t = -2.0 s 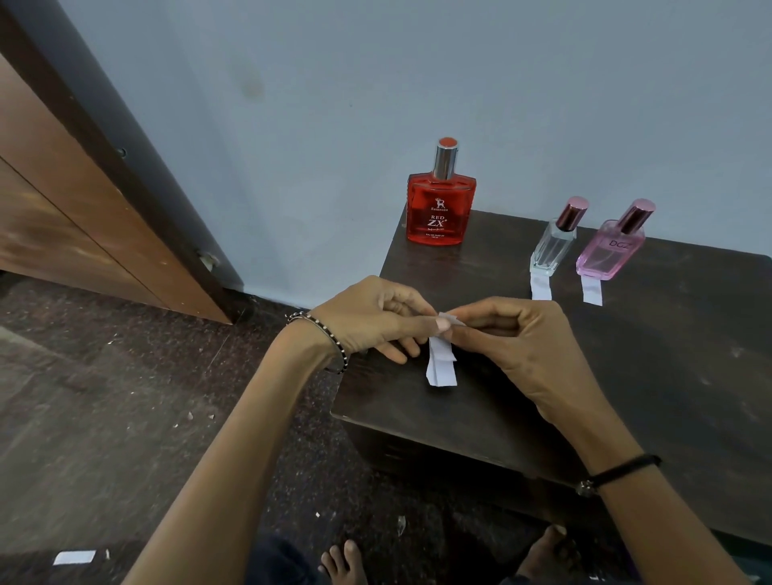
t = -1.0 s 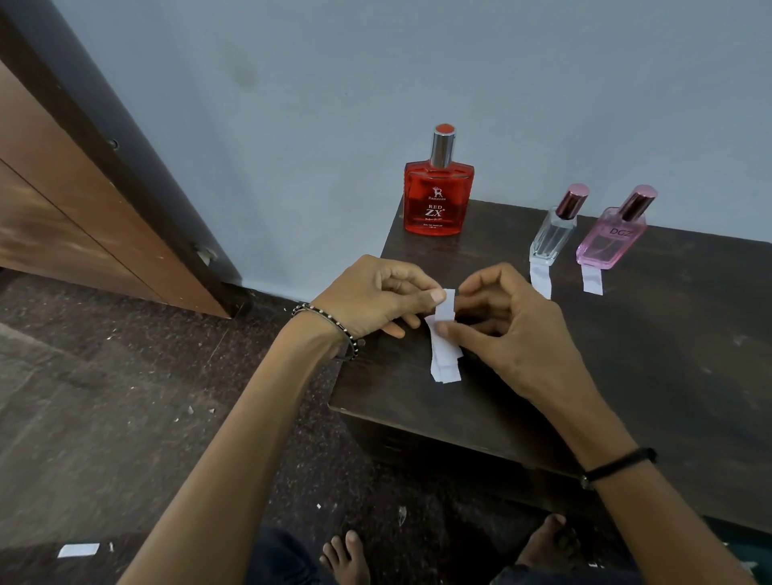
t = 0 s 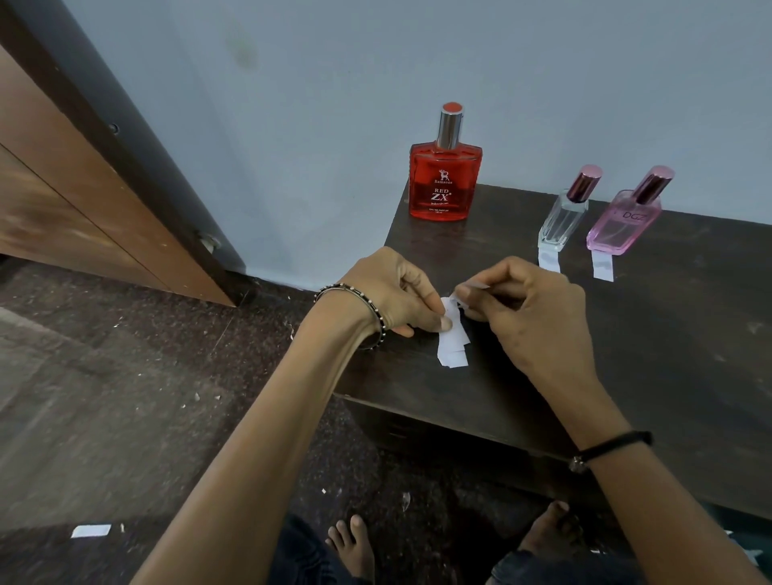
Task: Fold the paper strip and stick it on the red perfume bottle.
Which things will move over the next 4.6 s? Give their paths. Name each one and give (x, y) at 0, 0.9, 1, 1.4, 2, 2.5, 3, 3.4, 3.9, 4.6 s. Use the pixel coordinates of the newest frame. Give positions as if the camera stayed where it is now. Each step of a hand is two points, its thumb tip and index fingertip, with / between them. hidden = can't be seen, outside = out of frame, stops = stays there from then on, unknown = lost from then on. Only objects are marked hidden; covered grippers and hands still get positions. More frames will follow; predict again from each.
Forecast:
red perfume bottle: (444, 182) (444, 182) (444, 182) (444, 182) (444, 182) (444, 182) (444, 182) (444, 182) (461, 189) (505, 288)
silver bottle cap with red top: (450, 125) (450, 125) (450, 125) (450, 125) (450, 125) (450, 125) (450, 125) (450, 125) (470, 117) (483, 202)
white paper strip: (472, 287) (466, 256) (463, 256) (447, 257) (455, 255) (445, 259) (431, 262) (419, 262) (410, 255) hidden
left hand: (449, 324)/(438, 316) (458, 266)/(453, 262) (447, 261)/(444, 257) (424, 257)/(421, 262) (353, 256)/(364, 254) (432, 223)/(438, 250) (416, 252)/(426, 242) (398, 245)/(421, 239) (392, 230)/(411, 230) (490, 187)/(496, 214)
right hand: (461, 290)/(468, 290) (464, 264)/(465, 258) (460, 263)/(461, 256) (446, 260)/(449, 256) (455, 256)/(458, 252) (445, 263)/(445, 251) (463, 267)/(451, 244) (416, 207)/(490, 158) (434, 191)/(471, 165) (490, 279)/(489, 245)

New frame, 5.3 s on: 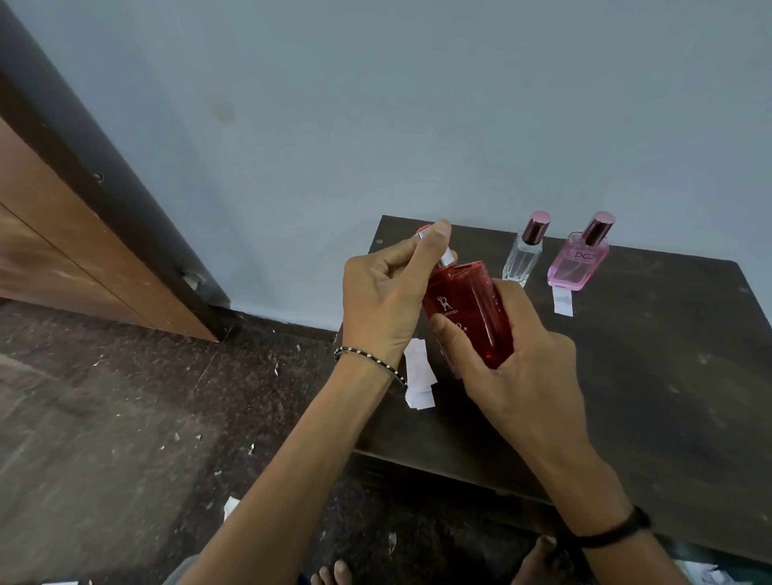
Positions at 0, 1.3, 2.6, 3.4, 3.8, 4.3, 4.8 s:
red perfume bottle: (467, 315) (518, 339) (493, 333) (487, 335) (521, 340) (504, 349) (479, 348)
silver bottle cap with red top: (438, 246) (435, 262) (443, 268) (438, 267) (422, 255) (419, 252) (444, 263)
white paper strip: hidden (445, 285) (464, 292) (458, 295) (449, 269) (442, 263) (466, 281)
left hand: (442, 225)/(453, 252) (441, 231)/(458, 256) (449, 246)/(460, 277) (440, 248)/(456, 277) (419, 234)/(437, 249) (415, 229)/(436, 243) (444, 239)/(462, 262)
right hand: (438, 321)/(467, 279) (512, 316)/(471, 283) (446, 351)/(483, 271) (440, 358)/(473, 270) (476, 343)/(526, 289) (488, 321)/(454, 312) (452, 333)/(452, 306)

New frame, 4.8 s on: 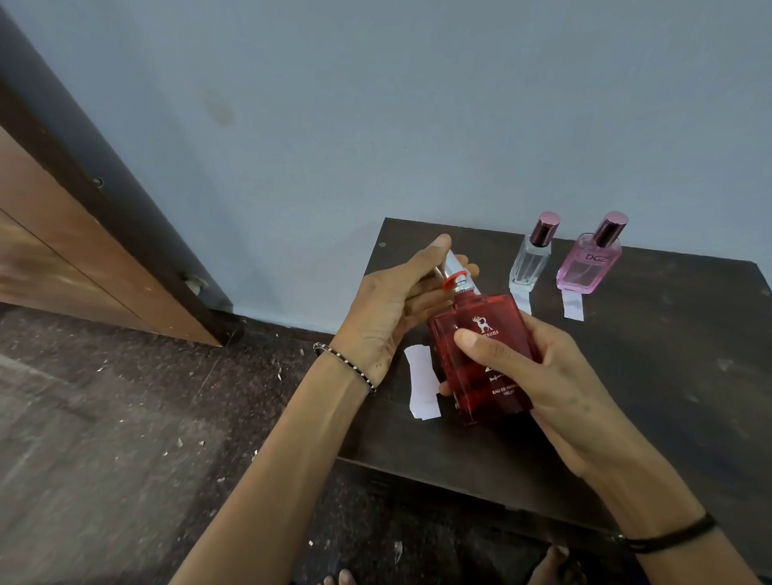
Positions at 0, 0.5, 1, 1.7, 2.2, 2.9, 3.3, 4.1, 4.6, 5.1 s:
red perfume bottle: (487, 357) (493, 356) (511, 353) (560, 368) (708, 369) (767, 288) (724, 263) (695, 265) (693, 270) (685, 271)
silver bottle cap with red top: (450, 268) (468, 274) (485, 273) (536, 286) (699, 276) outside (755, 202) (718, 210) stops
white paper strip: (473, 286) hidden hidden (499, 307) (596, 358) (668, 336) (671, 328) (665, 313) (671, 319) (685, 329)
left hand: (449, 243)/(469, 267) (478, 258)/(488, 289) (502, 262)/(509, 297) (486, 295)/(489, 291) (590, 351)/(579, 329) (658, 324)/(653, 322) (665, 311)/(650, 307) (677, 319)/(656, 297) (677, 320)/(649, 309) (651, 350)/(652, 341)
right hand: (459, 342)/(458, 312) (470, 343)/(507, 279) (490, 338)/(529, 272) (533, 355)/(556, 312) (676, 339)/(704, 309) (739, 269)/outside (714, 250)/(746, 217) (684, 258)/(711, 222) (682, 266)/(709, 230) (676, 340)/(736, 305)

